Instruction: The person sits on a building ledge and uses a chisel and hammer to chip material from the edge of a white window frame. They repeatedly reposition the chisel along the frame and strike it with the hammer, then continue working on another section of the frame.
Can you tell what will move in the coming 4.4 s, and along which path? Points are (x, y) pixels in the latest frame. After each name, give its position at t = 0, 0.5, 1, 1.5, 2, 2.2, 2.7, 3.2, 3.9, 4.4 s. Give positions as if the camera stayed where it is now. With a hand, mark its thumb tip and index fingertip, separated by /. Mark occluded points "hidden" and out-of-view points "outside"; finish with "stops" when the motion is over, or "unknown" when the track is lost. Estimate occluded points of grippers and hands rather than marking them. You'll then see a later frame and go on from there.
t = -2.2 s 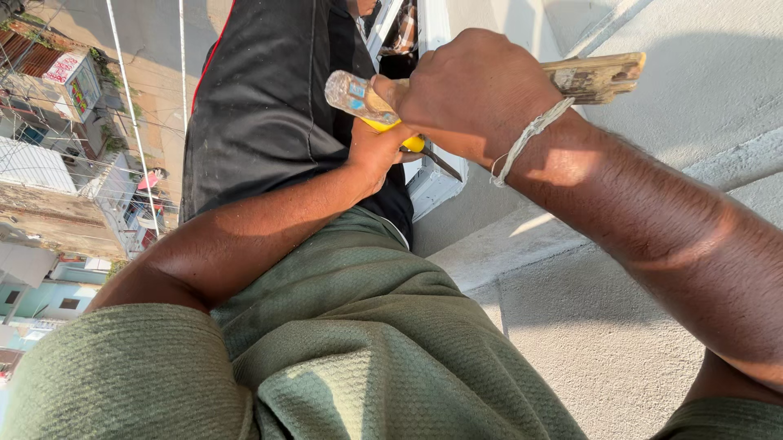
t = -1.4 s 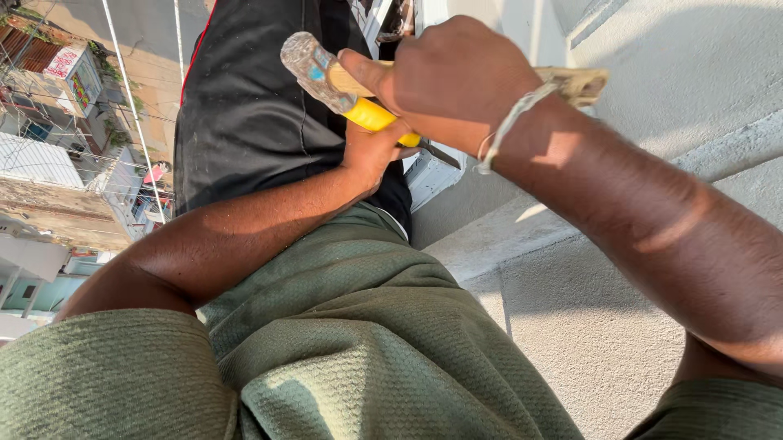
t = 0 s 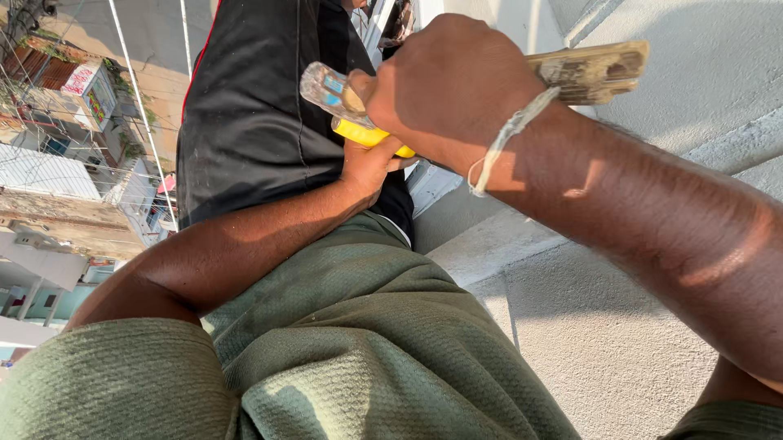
wooden-handled hammer: (355, 99) (348, 105) (414, 34) (332, 59) (319, 95) (353, 82) (331, 38) (325, 116) (345, 82) (316, 99)
yellow-handled chisel: (382, 139) (391, 139) (378, 128) (381, 133) (345, 127) (376, 134) (378, 132) (376, 132) (374, 133) (316, 126)
left hand: (401, 134)/(398, 114) (405, 135)/(398, 121) (393, 116)/(387, 113) (394, 126)/(387, 113) (383, 121)/(382, 110) (393, 124)/(388, 115) (396, 126)/(390, 120) (388, 124)/(384, 105) (392, 125)/(387, 116) (384, 118)/(381, 106)
right hand: (393, 110)/(394, 90) (409, 115)/(346, 84) (461, 63)/(438, 10) (392, 105)/(347, 36) (336, 95)/(311, 63) (392, 95)/(364, 65) (392, 44)/outside (351, 109)/(338, 96) (389, 91)/(357, 54) (343, 105)/(299, 70)

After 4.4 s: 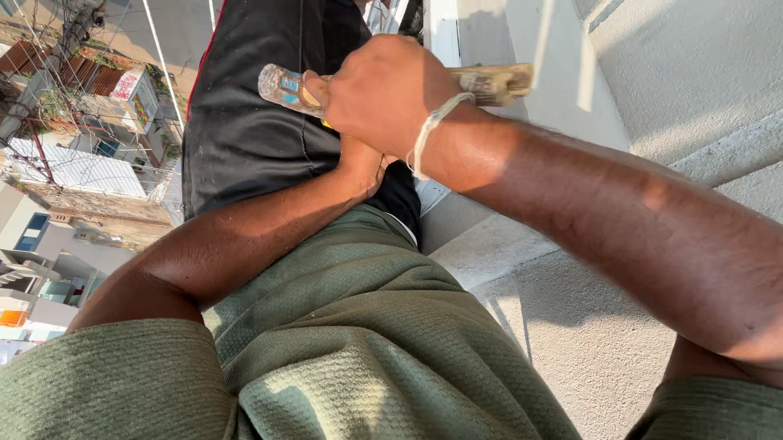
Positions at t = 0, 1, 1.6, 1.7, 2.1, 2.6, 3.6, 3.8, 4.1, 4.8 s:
wooden-handled hammer: (311, 94) hidden (275, 80) (202, 55) (265, 75) (370, 17) (313, 47) (313, 75) (339, 51) (391, 14)
yellow-handled chisel: (327, 123) (387, 124) hidden hidden hidden (385, 122) (386, 110) (381, 113) (400, 127) (388, 117)
left hand: (394, 114)/(392, 102) (407, 116)/(403, 112) (408, 112)/(399, 90) (408, 113)/(400, 92) (421, 119)/(410, 96) (405, 113)/(399, 107) (415, 108)/(409, 91) (414, 113)/(407, 96) (422, 121)/(419, 117) (410, 107)/(404, 103)

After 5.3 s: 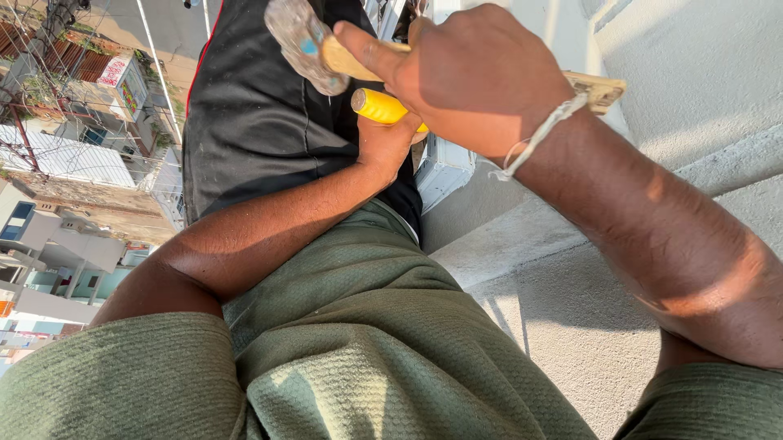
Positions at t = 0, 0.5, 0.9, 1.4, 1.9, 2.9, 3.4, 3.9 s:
wooden-handled hammer: (350, 59) (385, 80) (356, 95) (412, 64) (475, 26) (351, 81) (322, 143) (419, 72)
yellow-handled chisel: (394, 111) (388, 119) (373, 119) (416, 129) (397, 120) (388, 125) (391, 116) (403, 119)
left hand: (422, 111)/(414, 102) (415, 110)/(400, 96) (422, 117)/(411, 102) (440, 125)/(437, 119) (421, 112)/(416, 108) (428, 127)/(420, 112) (442, 148)/(434, 139) (424, 110)/(418, 106)
right hand: (382, 74)/(341, 15) (416, 94)/(382, 52) (382, 114)/(313, 50) (453, 74)/(415, 41) (513, 55)/(538, 19) (423, 117)/(355, 61) (417, 163)/(339, 120) (474, 127)/(426, 38)

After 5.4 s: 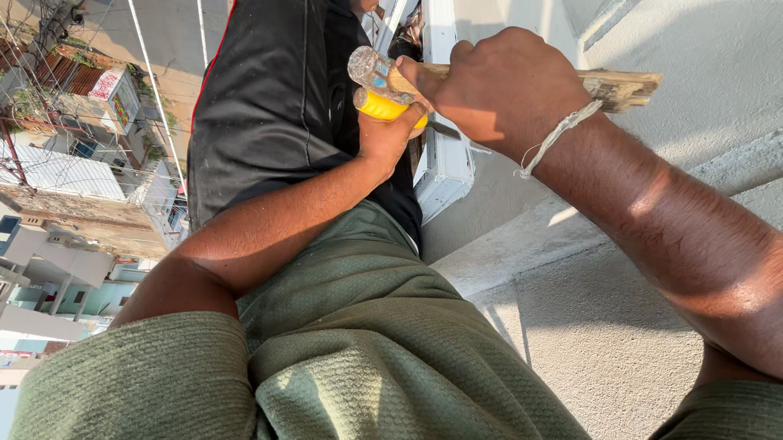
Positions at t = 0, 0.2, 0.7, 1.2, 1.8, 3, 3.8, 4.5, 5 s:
wooden-handled hammer: (404, 81) (364, 85) (417, 51) (458, 25) (414, 25) (501, 29) (434, 27) (384, 72) (414, 65)
yellow-handled chisel: (401, 111) (387, 116) (380, 110) (392, 112) (397, 106) (401, 109) (397, 105) (384, 104) (398, 109)
left hand: (421, 108)/(400, 75) (422, 111)/(410, 92) (403, 102)/(395, 99) (415, 104)/(409, 101) (419, 100)/(413, 97) (423, 100)/(417, 96) (421, 99)/(414, 98) (410, 92)/(399, 75) (415, 100)/(409, 88)
right hand: (444, 93)/(389, 51) (423, 116)/(371, 61) unknown

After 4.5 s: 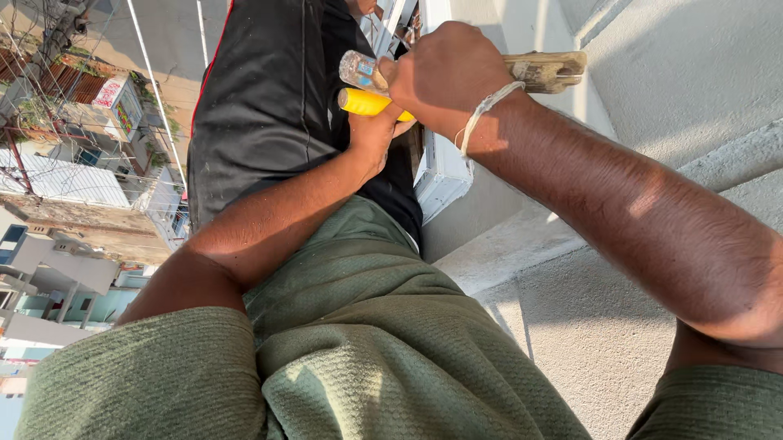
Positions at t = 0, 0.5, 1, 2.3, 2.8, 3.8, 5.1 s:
wooden-handled hammer: (382, 77) (411, 69) (442, 23) (393, 32) (331, 60) (424, 39) (605, 71)
yellow-handled chisel: (384, 108) (397, 112) (396, 101) (396, 95) (405, 93) (410, 98) (419, 89)
left hand: (409, 95)/(398, 79) (414, 103)/(408, 92) (417, 94)/(412, 89) (417, 90)/(412, 86) (429, 89)/(415, 75) (432, 95)/(432, 89) (445, 87)/(435, 87)
right hand: (396, 80)/(383, 50) (438, 77)/(422, 50) (472, 50)/(486, 9) (441, 83)/outside (393, 77)/(323, 31) (458, 82)/(432, 19) outside/(619, 10)

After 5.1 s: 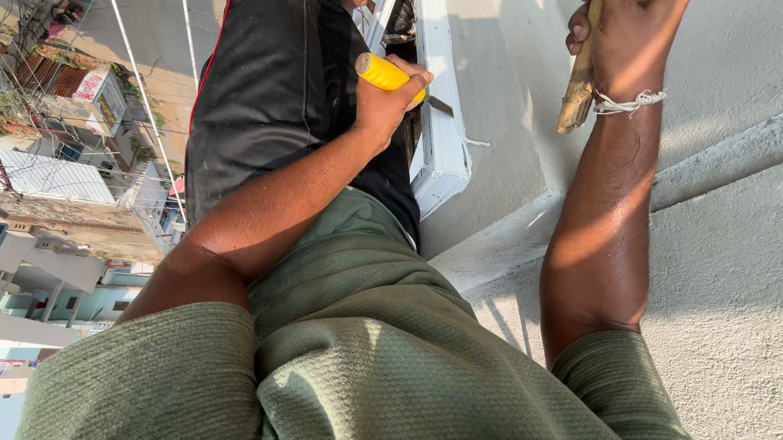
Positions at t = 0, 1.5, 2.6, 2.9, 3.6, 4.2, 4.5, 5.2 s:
wooden-handled hammer: (586, 61) hidden (517, 19) (474, 32) (362, 68) (442, 18) outside outside
yellow-handled chisel: (401, 82) (402, 100) (397, 91) (395, 89) (387, 92) (408, 106) (404, 93) (401, 84)
left hand: (428, 80)/(417, 80) (422, 94)/(418, 92) (419, 81)/(410, 80) (418, 82)/(409, 80) (421, 82)/(406, 69) (432, 94)/(426, 94) (427, 81)/(420, 83) (424, 77)/(418, 76)

